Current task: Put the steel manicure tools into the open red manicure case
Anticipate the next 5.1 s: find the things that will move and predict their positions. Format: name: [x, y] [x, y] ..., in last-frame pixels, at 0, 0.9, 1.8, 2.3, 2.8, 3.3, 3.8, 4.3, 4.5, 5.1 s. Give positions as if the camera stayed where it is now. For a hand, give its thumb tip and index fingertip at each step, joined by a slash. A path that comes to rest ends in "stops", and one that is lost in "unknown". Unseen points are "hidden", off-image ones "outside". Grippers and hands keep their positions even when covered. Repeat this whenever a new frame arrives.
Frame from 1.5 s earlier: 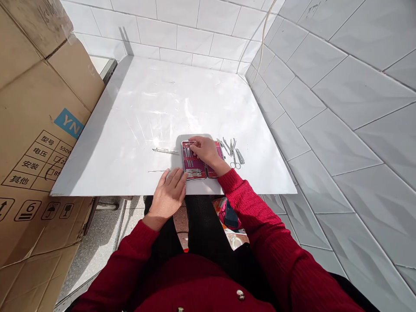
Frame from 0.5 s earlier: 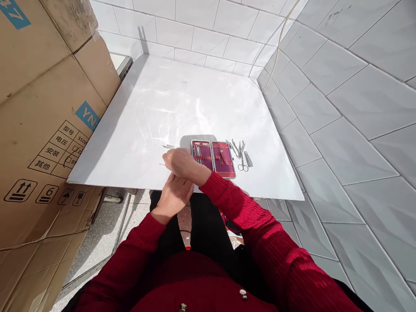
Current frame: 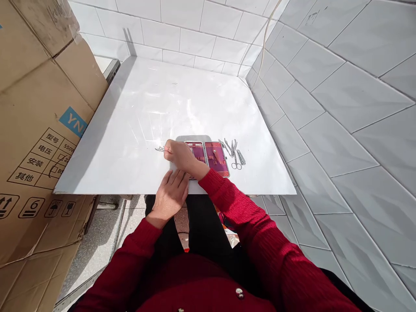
thin steel pick: [168, 151] [192, 147] [194, 150] [193, 154] hidden hidden hidden hidden hidden hidden
short flat steel manicure tool: [174, 151] [174, 151] [174, 151] [174, 151] [175, 147] [177, 143] [178, 138] [198, 145] [198, 145] [197, 149]
left hand: [186, 184]/[191, 176] [186, 185]/[193, 171] [186, 179]/[192, 170] [187, 170]/[191, 169] [186, 168]/[190, 169] [186, 169]/[190, 168] [187, 170]/[190, 166] stops
right hand: [170, 152]/[167, 154] [196, 145]/[193, 143] [199, 142]/[197, 146] [197, 143]/[195, 147] [173, 148]/[175, 153] [176, 148]/[175, 152] [182, 143]/[180, 143] [197, 145]/[196, 134] [199, 145]/[196, 135] [200, 145]/[194, 141]

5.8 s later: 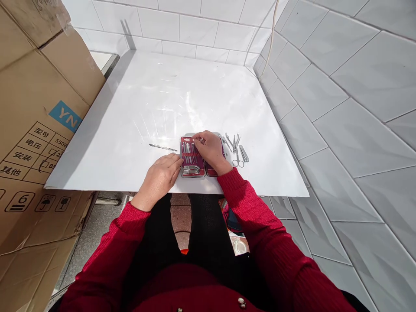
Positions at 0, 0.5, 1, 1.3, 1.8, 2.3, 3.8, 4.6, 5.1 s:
short flat steel manicure tool: hidden hidden hidden hidden [172, 135] [195, 138] [195, 149] hidden hidden
long steel cuticle knife: [162, 147] [162, 147] [162, 147] [162, 147] [162, 147] [162, 147] [162, 147] [162, 147] [166, 136]
right hand: [196, 140]/[191, 141] [172, 147]/[172, 152] [171, 147]/[170, 151] [172, 146]/[172, 151] [178, 142]/[178, 145] [194, 142]/[192, 126] [199, 142]/[192, 142] [169, 144]/[167, 145] [170, 141]/[169, 144]

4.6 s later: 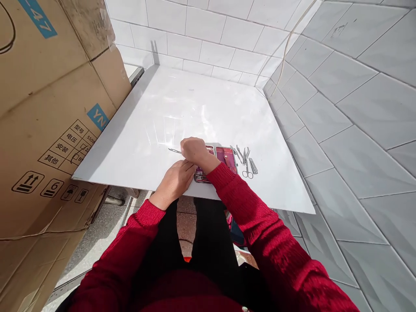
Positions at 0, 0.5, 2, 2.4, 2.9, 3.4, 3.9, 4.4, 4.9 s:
long steel cuticle knife: [177, 152] [182, 142] [213, 147] [212, 147] [211, 147] [211, 148] [211, 152] [212, 157] [211, 157]
right hand: [186, 149]/[183, 149] [187, 146]/[186, 149] [213, 145]/[212, 134] [213, 145]/[212, 132] [214, 147]/[210, 134] [213, 145]/[209, 136] [214, 142]/[208, 140] [213, 145]/[209, 148] [212, 143]/[209, 144]

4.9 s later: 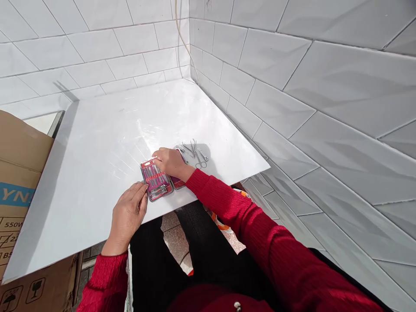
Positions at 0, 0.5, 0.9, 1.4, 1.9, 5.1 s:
left hand: [146, 196]/[150, 187] [173, 198]/[180, 192] [219, 206]/[222, 202] [233, 231]/[228, 232] unknown
right hand: [155, 159]/[154, 161] [197, 136]/[195, 139] [192, 142]/[197, 147] [195, 146]/[195, 149] [193, 143]/[193, 148] [180, 148]/[184, 151]

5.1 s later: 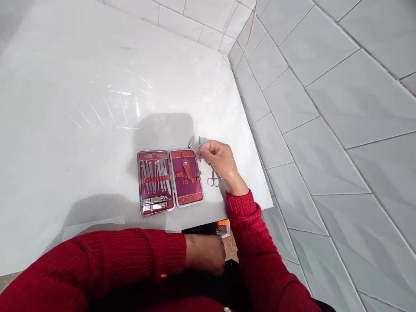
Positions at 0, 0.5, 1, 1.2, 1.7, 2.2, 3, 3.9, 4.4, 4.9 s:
double-ended steel cuticle pusher: [198, 159] [197, 164] [193, 164] [193, 167] [192, 168] [194, 175] [188, 178] stops
left hand: [215, 257]/[210, 262] [217, 254]/[213, 257] [225, 258]/[221, 257] [226, 250]/[229, 244] [186, 209]/[188, 204] [193, 206]/[189, 204] [183, 210]/[180, 208] [163, 149]/[161, 155] [163, 150]/[162, 158] [163, 151]/[162, 159]
right hand: [201, 152]/[204, 157] [195, 162]/[189, 148] [194, 164]/[188, 153] [195, 164]/[188, 156] [196, 160]/[188, 160] [196, 163]/[191, 167] [211, 148]/[207, 151] [209, 150]/[216, 160] [215, 162]/[212, 161] [217, 162]/[213, 161]

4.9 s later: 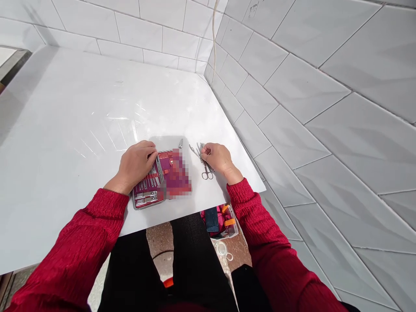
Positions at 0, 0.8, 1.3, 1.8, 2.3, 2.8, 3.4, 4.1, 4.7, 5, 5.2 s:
slim steel manicure stick: hidden [201, 152] [202, 152] [194, 157] [184, 162] [182, 165] [182, 165] [183, 165] hidden hidden hidden
right hand: [206, 157]/[202, 157] [208, 160]/[203, 158] [208, 157]/[205, 158] [204, 155]/[203, 158] [183, 161]/[182, 152] [180, 160]/[177, 152] [180, 162]/[176, 155] [182, 161]/[178, 161] stops

